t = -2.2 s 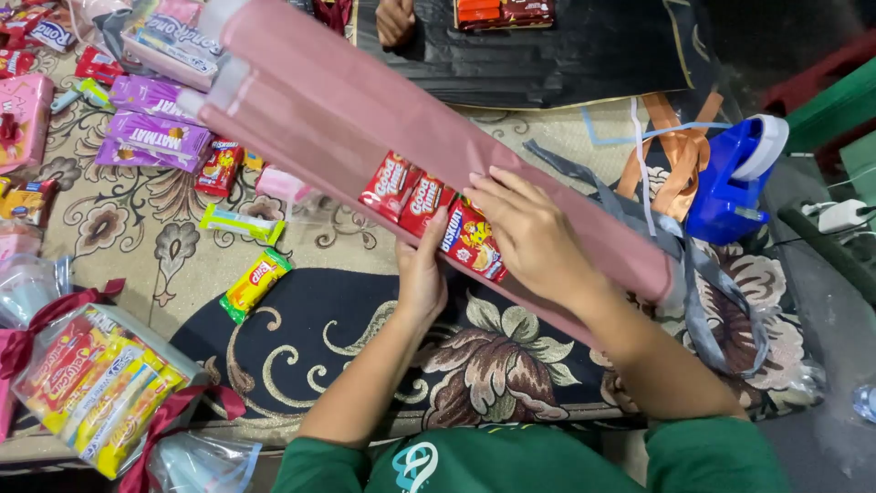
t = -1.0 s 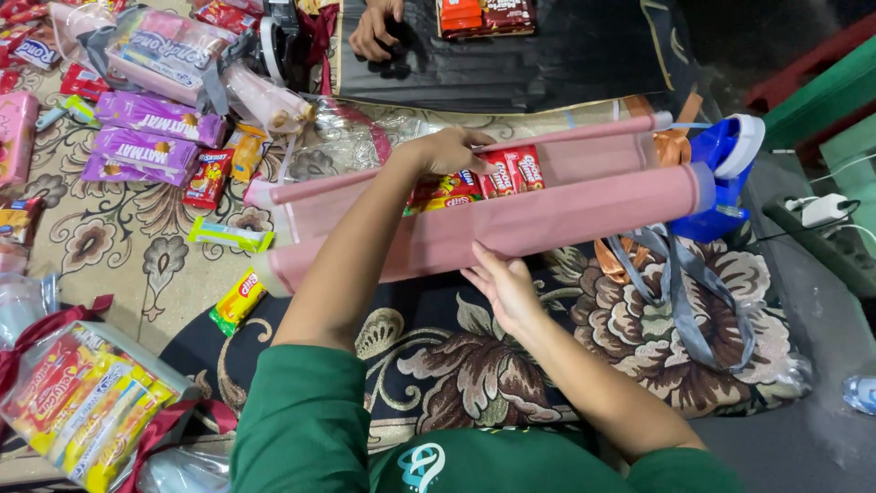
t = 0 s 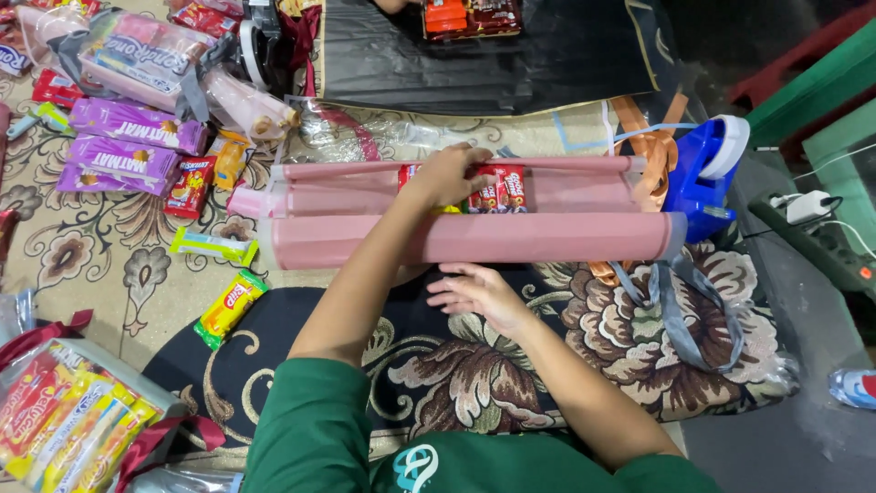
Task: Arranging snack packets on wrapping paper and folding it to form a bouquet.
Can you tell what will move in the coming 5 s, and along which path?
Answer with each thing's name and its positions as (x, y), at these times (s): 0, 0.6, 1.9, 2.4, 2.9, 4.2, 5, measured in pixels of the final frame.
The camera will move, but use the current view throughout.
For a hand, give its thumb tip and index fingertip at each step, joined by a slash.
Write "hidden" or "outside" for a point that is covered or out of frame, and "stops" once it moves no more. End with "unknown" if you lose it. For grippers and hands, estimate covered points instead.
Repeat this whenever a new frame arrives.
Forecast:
pink wrapping paper: (472, 226) (468, 248) (467, 252) (463, 250) (465, 237) (466, 228) (466, 224)
bundle of snack packets: (468, 190) (462, 212) stops
left hand: (487, 179)/(492, 157) (465, 310)/(470, 296) (421, 325)/(432, 295) (410, 335)/(422, 306) (405, 293)/(405, 289) (410, 274)/(387, 273) (397, 283)/(395, 271)
right hand: (446, 282)/(439, 270) (493, 254)/(493, 251) (482, 334)/(480, 287) (494, 337)/(485, 295) (505, 294)/(498, 281) (516, 271)/(527, 267) (526, 267)/(534, 262)

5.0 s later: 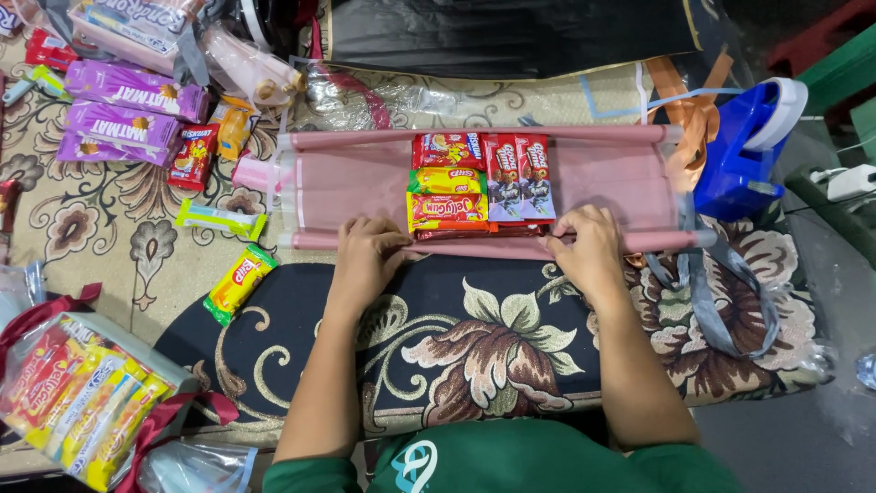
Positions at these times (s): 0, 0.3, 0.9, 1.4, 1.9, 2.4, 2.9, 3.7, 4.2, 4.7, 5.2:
left hand: (410, 258)/(409, 246) (416, 245)/(408, 242) (419, 243)/(407, 241) (442, 237)/(413, 180) (478, 243)/(462, 186) (529, 252)/(517, 180) (527, 240)/(526, 219) (529, 254)/(516, 232) (523, 235)/(515, 231) (527, 231)/(526, 219) (529, 227)/(520, 228)
right hand: (547, 243)/(556, 238) (554, 265)/(550, 242) (538, 245)/(548, 239) (538, 242)/(552, 240) (537, 243)/(552, 240) (539, 243)/(551, 237) (542, 239)/(552, 235) (537, 239)/(543, 235) (535, 246)/(540, 234) (534, 234)/(542, 230) (542, 234)/(551, 226)

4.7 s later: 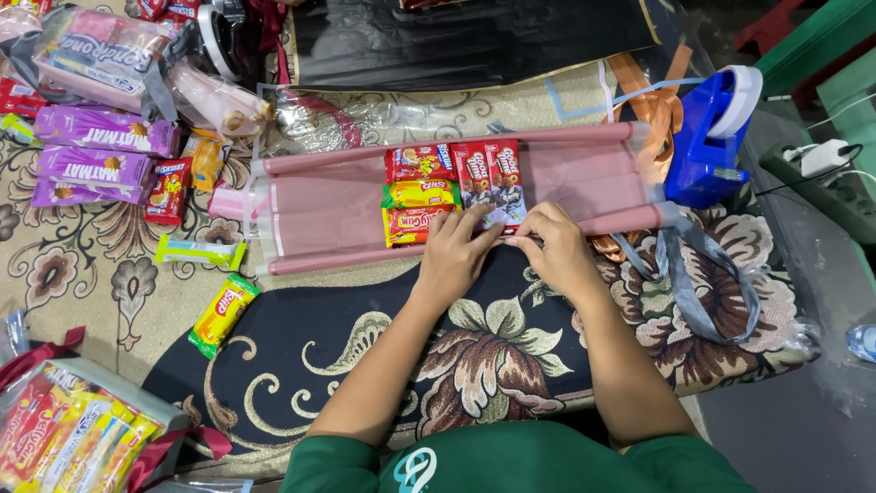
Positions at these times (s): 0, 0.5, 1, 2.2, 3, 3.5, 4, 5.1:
piece of clear tape: hidden hidden hidden hidden hidden (728, 176) (721, 188) (710, 190)
right hand: (511, 241)/(518, 236) (519, 240)/(527, 231) (524, 235)/(527, 222) (729, 141)/(739, 137) (740, 157)/(742, 161) (744, 175)/(740, 188) (731, 193)/(733, 200) (716, 192)/(710, 192)

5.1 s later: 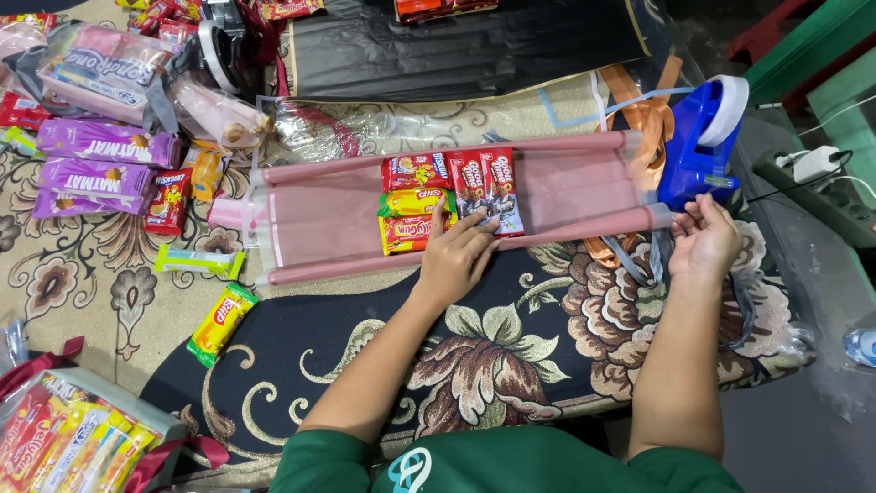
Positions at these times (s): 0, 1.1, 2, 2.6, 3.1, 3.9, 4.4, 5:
piece of clear tape: (699, 196) (504, 238) stops
right hand: (706, 198)/(700, 197) (511, 262)/(509, 238) (522, 246)/(520, 234) (518, 241)/(535, 212) (518, 241)/(533, 244) stops

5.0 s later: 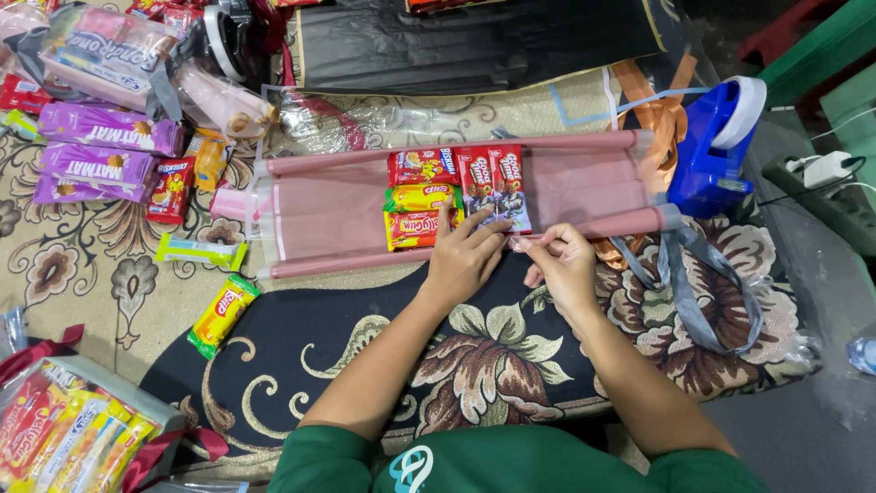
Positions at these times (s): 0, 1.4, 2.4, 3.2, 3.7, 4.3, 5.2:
left hand: (506, 239)/(503, 243) (505, 239)/(504, 241) (504, 239)/(503, 241) (493, 244)/(487, 232) (473, 247)/(468, 236) (473, 250)/(471, 232) (476, 247)/(474, 241)
right hand: (524, 241)/(543, 242) (519, 244)/(539, 245) (518, 247)/(549, 246) (518, 241)/(518, 227) (652, 176)/(672, 179) (737, 164)/(741, 174) (745, 187)/(741, 195)

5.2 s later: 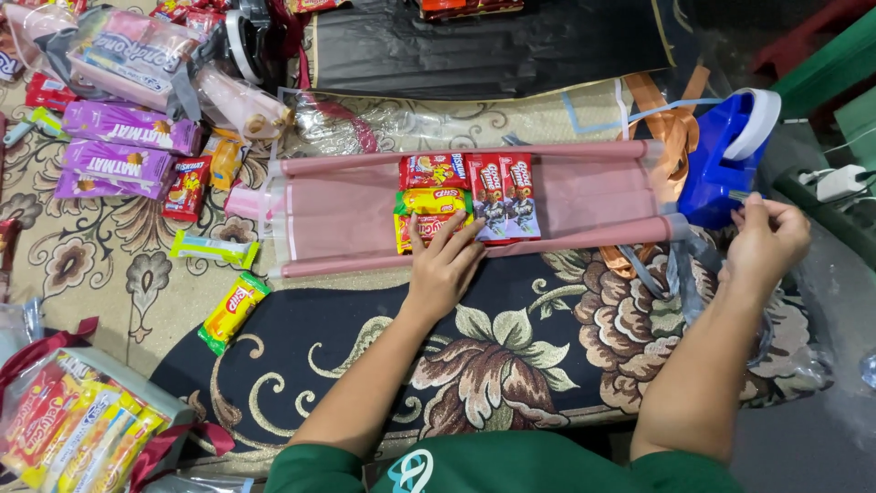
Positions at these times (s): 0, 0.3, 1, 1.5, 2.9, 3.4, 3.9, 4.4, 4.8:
piece of clear tape: (745, 196) (740, 203) (731, 216) (724, 218) (494, 231) (488, 242) stops
right hand: (756, 197)/(751, 206) (749, 211)/(747, 217) (732, 220)/(729, 225) (721, 219)/(726, 220) (500, 236)/(503, 222) (498, 245)/(510, 231) (498, 247)/(510, 239) (499, 247)/(509, 240) (503, 239)/(511, 234)

